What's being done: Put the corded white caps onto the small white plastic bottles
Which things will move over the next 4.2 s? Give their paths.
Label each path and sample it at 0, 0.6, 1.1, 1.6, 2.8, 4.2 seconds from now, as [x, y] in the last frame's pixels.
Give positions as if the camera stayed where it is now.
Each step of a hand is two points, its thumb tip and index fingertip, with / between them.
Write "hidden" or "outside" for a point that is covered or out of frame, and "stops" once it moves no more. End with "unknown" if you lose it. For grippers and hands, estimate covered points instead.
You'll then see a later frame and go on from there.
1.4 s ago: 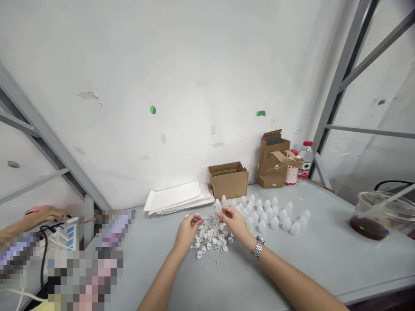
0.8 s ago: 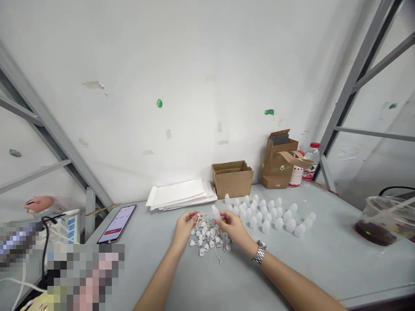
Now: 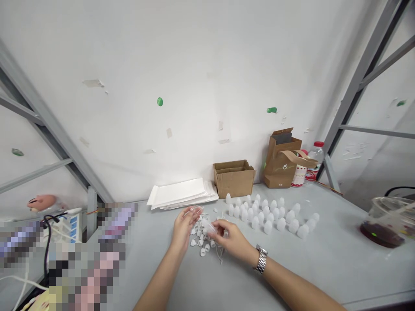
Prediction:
left hand: [195, 209]/[194, 208] [206, 215]/[209, 212] [206, 215]/[212, 215] [208, 216]/[214, 215] [205, 216]/[209, 215] [207, 214]/[215, 215]
right hand: [210, 233]/[210, 230] [210, 228]/[209, 226] [213, 226]/[211, 237] [212, 230]/[211, 227] [209, 231]/[208, 228] [212, 226]/[209, 239]

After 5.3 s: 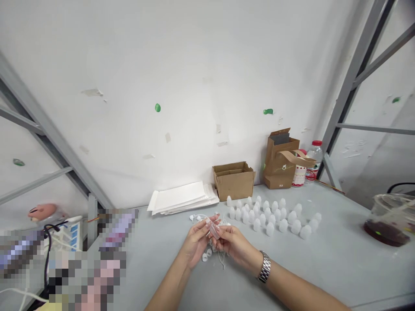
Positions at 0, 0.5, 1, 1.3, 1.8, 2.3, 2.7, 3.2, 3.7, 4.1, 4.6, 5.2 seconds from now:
small white plastic bottle: [213, 228] [214, 229] [215, 219] [214, 218] [213, 220] [211, 230] [210, 232] [214, 229] [214, 230] [214, 226] stops
white cap cord: [204, 217] [205, 217] [208, 207] [207, 208] [206, 209] [200, 213] [196, 218] [201, 214] [199, 224] [201, 215] [204, 214] hidden
small white cap: hidden hidden hidden [184, 215] [183, 217] [206, 219] stops
left hand: [210, 222]/[217, 218] [210, 220]/[217, 218] [185, 225]/[196, 216] [185, 220]/[191, 216] [184, 219]/[189, 219] [203, 217]/[206, 214] [203, 218]/[205, 217] stops
right hand: [216, 227]/[214, 240] [217, 225]/[215, 239] [219, 220]/[216, 228] [218, 221]/[214, 229] [218, 221]/[213, 229] [213, 230]/[209, 238] [211, 233]/[209, 243] [211, 231]/[213, 235] [214, 228]/[214, 240] [214, 229]/[217, 230] [213, 228]/[215, 228] [216, 222]/[215, 238]

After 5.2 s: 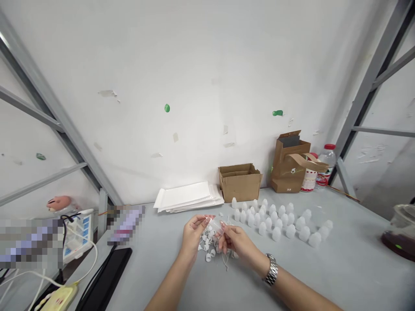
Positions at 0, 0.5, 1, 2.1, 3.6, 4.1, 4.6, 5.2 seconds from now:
left hand: [210, 219]/[209, 219] [210, 219]/[210, 218] [214, 225]/[214, 218] [199, 212]/[202, 212] [206, 217]/[207, 215] [206, 217]/[208, 216] [209, 220]/[212, 220] [211, 220]/[213, 216]

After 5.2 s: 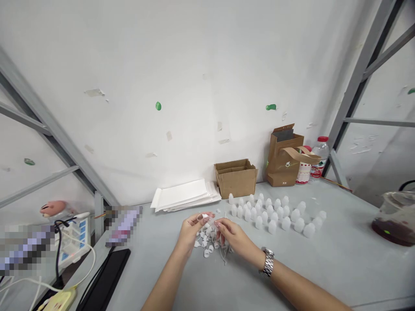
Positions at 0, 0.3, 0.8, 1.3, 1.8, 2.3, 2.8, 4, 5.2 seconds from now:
small white plastic bottle: [209, 219] [177, 214] stops
small white cap: [205, 216] [177, 211] stops
small white plastic bottle: [233, 210] [233, 209] [232, 210] [211, 264] [215, 235] [222, 219] [222, 218] [218, 221] [215, 232]
white cap cord: hidden hidden hidden hidden [200, 230] [198, 228] [200, 223] [203, 217] [207, 213]
left hand: [207, 217]/[210, 213] [180, 211]/[179, 208] [183, 211]/[177, 205] [201, 226]/[194, 231] [201, 232]/[199, 231] [199, 228]/[199, 229] [201, 225]/[200, 215] [201, 218]/[201, 214] [211, 220]/[219, 222]
right hand: [217, 222]/[213, 229] [231, 207]/[233, 203] [228, 208]/[228, 207] [209, 274]/[205, 268] [215, 238]/[209, 227] [219, 224]/[216, 214] [220, 224]/[217, 215] [218, 226]/[218, 225] [217, 231]/[211, 241]

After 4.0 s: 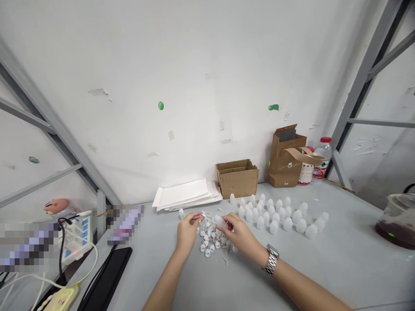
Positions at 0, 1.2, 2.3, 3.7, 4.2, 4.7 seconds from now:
small white plastic bottle: [219, 221] [217, 232] [215, 225] stops
left hand: [203, 218]/[203, 213] [213, 219]/[221, 222] [212, 218]/[215, 218] [210, 217]/[212, 215] stops
right hand: [220, 226]/[219, 225] [219, 231]/[212, 240] [217, 227]/[217, 232] [216, 227]/[215, 221] [217, 226]/[216, 228] [216, 223]/[215, 233]

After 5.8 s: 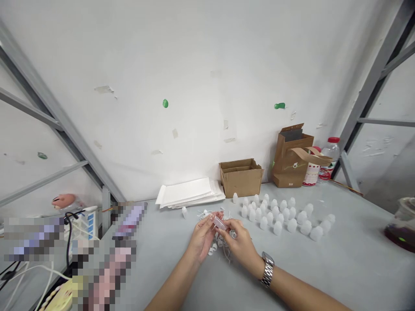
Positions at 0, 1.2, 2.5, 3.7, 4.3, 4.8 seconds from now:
small white plastic bottle: [220, 224] [219, 224] [228, 206] [217, 223] stops
white cap cord: [210, 215] [209, 216] [224, 193] [205, 211] [210, 214] [215, 216]
small white cap: hidden hidden [208, 244] [212, 217] stops
left hand: [214, 216]/[217, 213] [214, 218]/[221, 211] [210, 243]/[199, 242] [212, 216]/[212, 214] stops
right hand: [220, 228]/[220, 227] [220, 230]/[220, 231] [227, 212]/[229, 217] [217, 229]/[221, 229] [218, 229]/[222, 232] [221, 221]/[221, 231]

